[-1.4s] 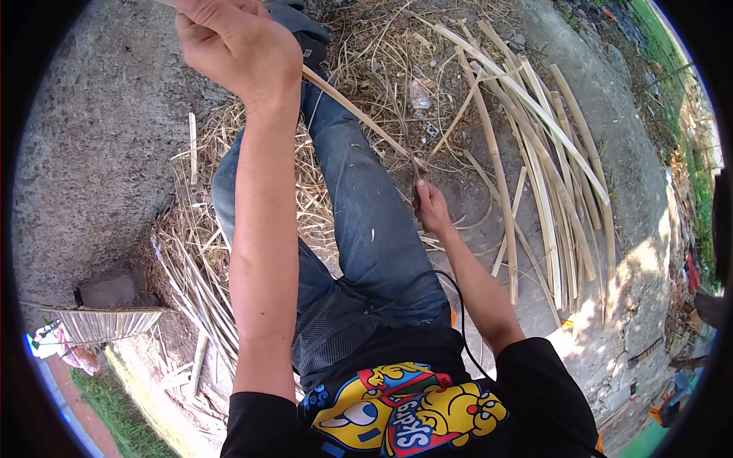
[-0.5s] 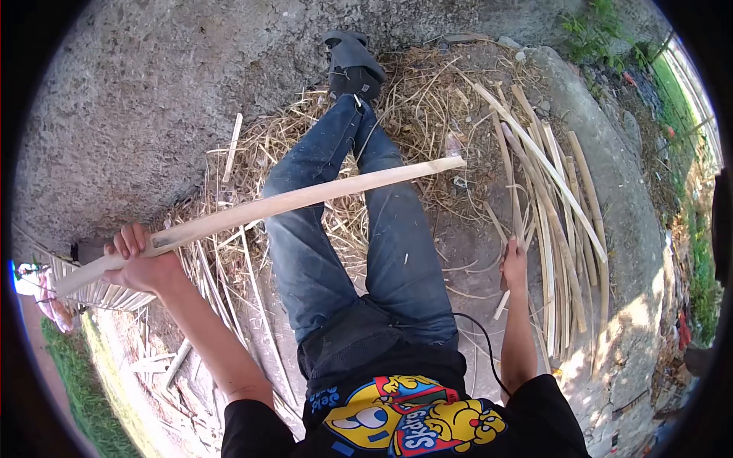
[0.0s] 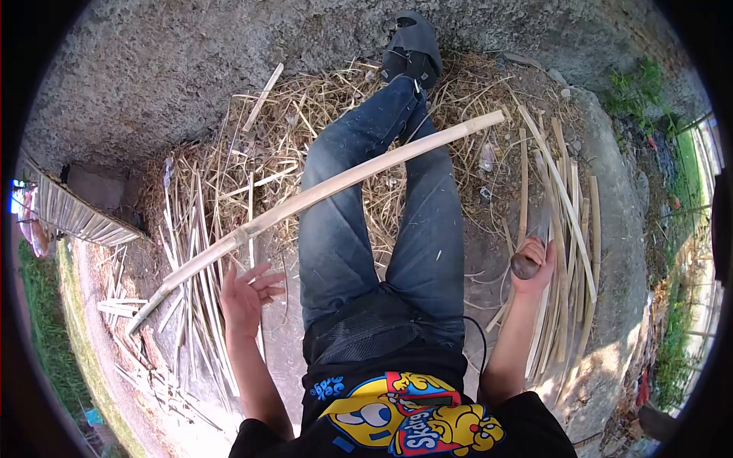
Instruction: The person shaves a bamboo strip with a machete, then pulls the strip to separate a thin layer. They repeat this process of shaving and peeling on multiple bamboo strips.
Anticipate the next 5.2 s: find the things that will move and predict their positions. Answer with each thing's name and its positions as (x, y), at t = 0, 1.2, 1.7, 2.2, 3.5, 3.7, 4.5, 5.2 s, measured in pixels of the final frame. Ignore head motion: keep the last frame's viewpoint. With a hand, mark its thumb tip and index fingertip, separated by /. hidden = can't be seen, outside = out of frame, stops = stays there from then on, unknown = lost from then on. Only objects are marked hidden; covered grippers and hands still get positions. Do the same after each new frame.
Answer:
machete with wooden handle: (538, 227) (438, 138) (478, 125) (498, 133) (396, 174) (379, 178) (323, 183) (401, 98)
long pale bamboo strip: (326, 189) (337, 184) (329, 205) (348, 194) (357, 194) (355, 187) (392, 158) (373, 66)
left hand: (215, 266)/(240, 259) (281, 241)/(274, 244) (241, 251)/(228, 245) (251, 245)/(237, 248) (280, 240)/(263, 247) (284, 233)/(268, 244) (331, 206)/(313, 217) (355, 154)/(376, 136)
right hand: (554, 238)/(545, 237) (450, 170)/(442, 181) (479, 142)/(473, 154) (497, 151)/(491, 159) (404, 198)/(401, 211) (389, 202)/(388, 214) (345, 208)/(347, 222) (382, 153)/(383, 138)

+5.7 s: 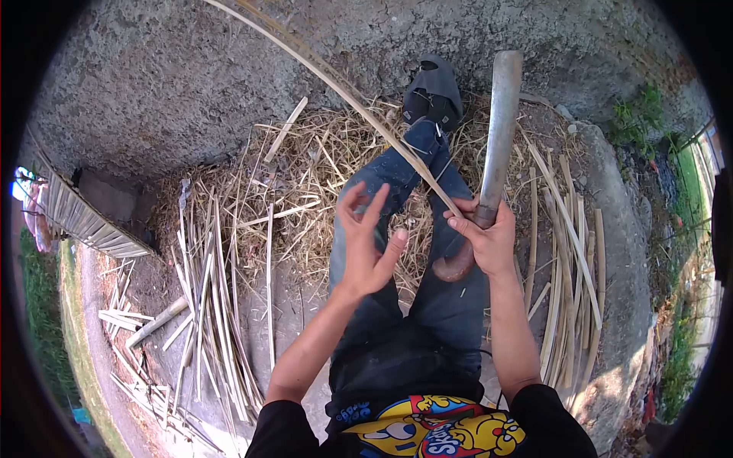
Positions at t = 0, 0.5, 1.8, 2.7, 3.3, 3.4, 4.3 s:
machete with wooden handle: (496, 163) (470, 172) (424, 199) (377, 227) (536, 183) (523, 182) (486, 170)
long pale bamboo strip: (349, 97) (323, 226) (300, 254) (337, 259) (325, 269) (333, 271) (345, 270)
left hand: (403, 229)/(384, 186) (303, 214)/(292, 214) (290, 257)/(282, 258) (290, 282)/(286, 285) (278, 305)/(274, 307) (284, 302)/(280, 303) (309, 302)/(300, 310)
right hand: (454, 217)/(471, 205) (471, 239)/(477, 220) (448, 232)/(461, 226) (415, 252)/(435, 244) (525, 202)/(523, 213) (501, 196)/(501, 200) (458, 190)/(463, 200)

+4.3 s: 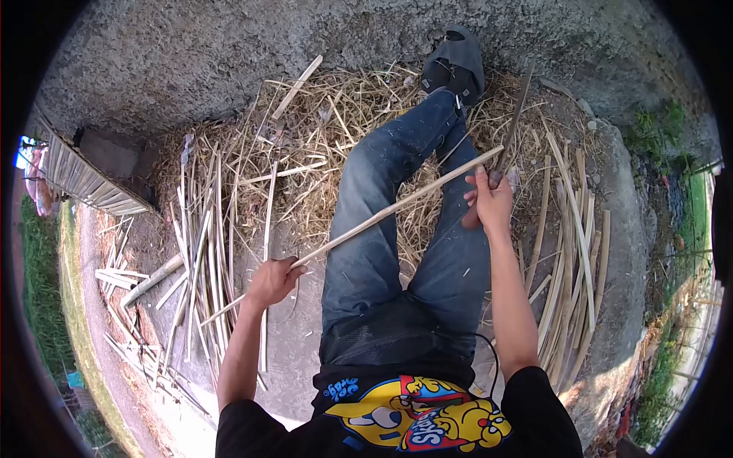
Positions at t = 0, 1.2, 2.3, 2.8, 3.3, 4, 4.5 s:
machete with wooden handle: (506, 149) (376, 176) (598, 154) (478, 177) (470, 175) (434, 127) (542, 138)
long pale bamboo strip: (347, 236) (337, 238) (330, 237) (333, 238) (338, 234) (342, 243) (332, 252)
left hand: (306, 267)/(296, 274) (322, 256)/(312, 273) (299, 262)/(288, 277) (304, 266)/(295, 282) (310, 266)/(304, 285) (316, 269)/(302, 280) (292, 289)/(282, 298)
right hand: (475, 165)/(478, 176) (409, 205)/(430, 199) (595, 157)/(584, 177) (463, 232)/(482, 227) (460, 226)/(474, 235) (454, 162)/(471, 171) (541, 145)/(545, 171)

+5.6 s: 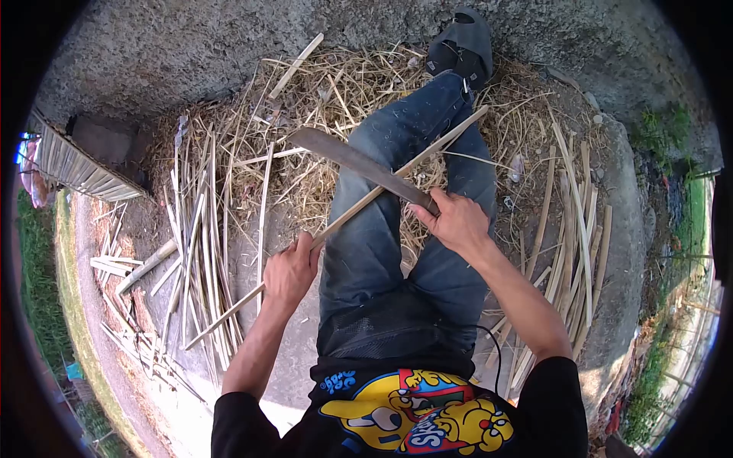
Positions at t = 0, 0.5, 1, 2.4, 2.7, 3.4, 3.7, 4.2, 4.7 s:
machete with wooden handle: (376, 173) (425, 133) (571, 154) (498, 138) (390, 148) (467, 107) (345, 213) (335, 246) (349, 236)
long pale bamboo strip: (337, 224) (343, 230) (329, 236) (384, 197) (400, 172) (386, 182) (403, 171) (407, 175) (400, 193)
left hand: (320, 241)/(306, 244) (314, 254)/(300, 259) (278, 280)/(268, 285) (272, 230)/(267, 209) (322, 249)/(312, 253) (311, 271)/(301, 286) (334, 255)/(325, 269) (342, 255)/(336, 265) (329, 279)/(316, 296)
right hand: (414, 205)/(436, 198) (454, 175)/(471, 181) (566, 172)/(560, 194) (466, 156)/(474, 156) (412, 209)/(431, 203) (480, 145)/(488, 161) (384, 236)/(408, 221) (371, 258)/(397, 243) (384, 251)/(408, 235)

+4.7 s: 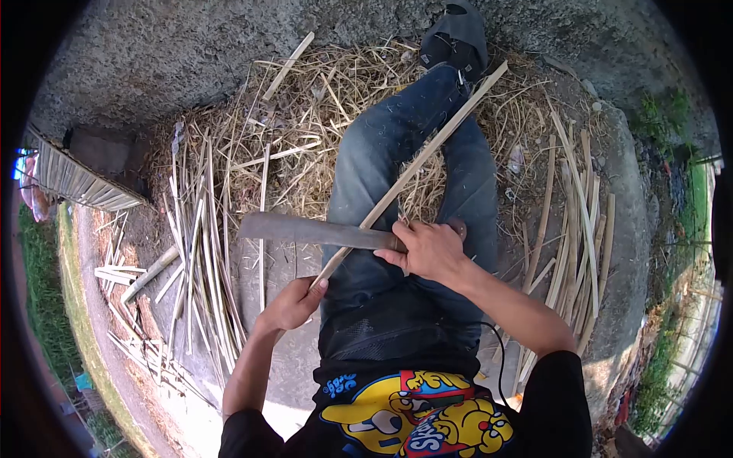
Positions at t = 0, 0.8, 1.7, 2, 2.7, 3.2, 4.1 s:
machete with wooden handle: (346, 236) (504, 89) (345, 220) (454, 101) (404, 138) (568, 190) (526, 292)
long pale bamboo strip: (396, 189) (384, 212) (399, 166) (391, 186) (398, 192) (329, 196) (262, 218)
left hand: (327, 280)/(315, 298) (273, 317)/(267, 318) (330, 256)/(320, 284) (316, 285)/(303, 304) (311, 303)/(295, 315) (257, 326)/(248, 331) (285, 286)/(268, 274)
right hand: (382, 250)/(406, 232) (520, 127)/(527, 142) (381, 234)/(401, 219) (473, 136)/(485, 153) (444, 169)/(464, 167) (560, 189)/(558, 201) (518, 297)/(522, 297)

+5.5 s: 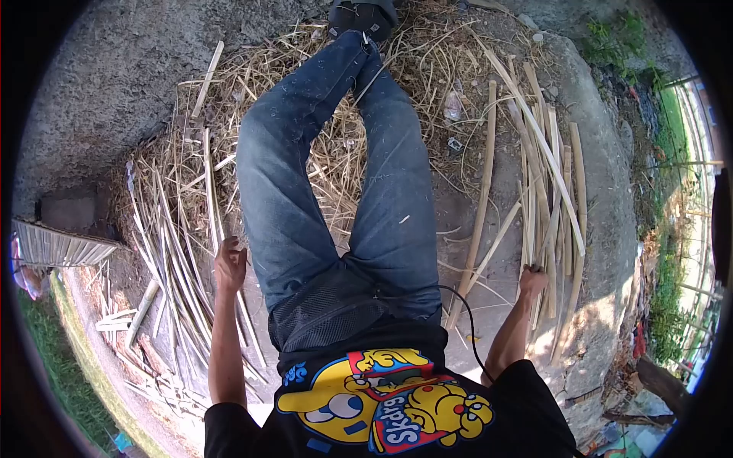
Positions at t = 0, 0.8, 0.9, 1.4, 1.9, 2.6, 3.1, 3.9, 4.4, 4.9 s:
machete with wooden handle: (536, 259) (298, 104) (273, 113) (344, 85) (409, 98) (255, 135) (253, 203) (243, 196) (267, 117) (330, 36)
long tan bamboo strip: (544, 246) (367, 170) (349, 167) (346, 150) (385, 152) (296, 150) (292, 147) (277, 152) (270, 156) (283, 151)
left hand: (242, 247)/(234, 233) (284, 211)/(226, 172) (283, 197)/(236, 164) (197, 181)/(196, 170) (133, 269)/(121, 272) (242, 223)/(239, 230) (251, 229)/(250, 235) (243, 243)/(240, 273) (245, 243)/(243, 273) (237, 278)/(234, 304)
right hand: (527, 262)/(531, 265) (352, 177)/(372, 158) (328, 175)/(345, 155) (381, 164)/(399, 147) (424, 178)/(437, 163) (301, 176)/(317, 154) (282, 214)/(309, 198) (273, 215)/(302, 197) (293, 138)/(324, 131) (347, 64)/(368, 77)

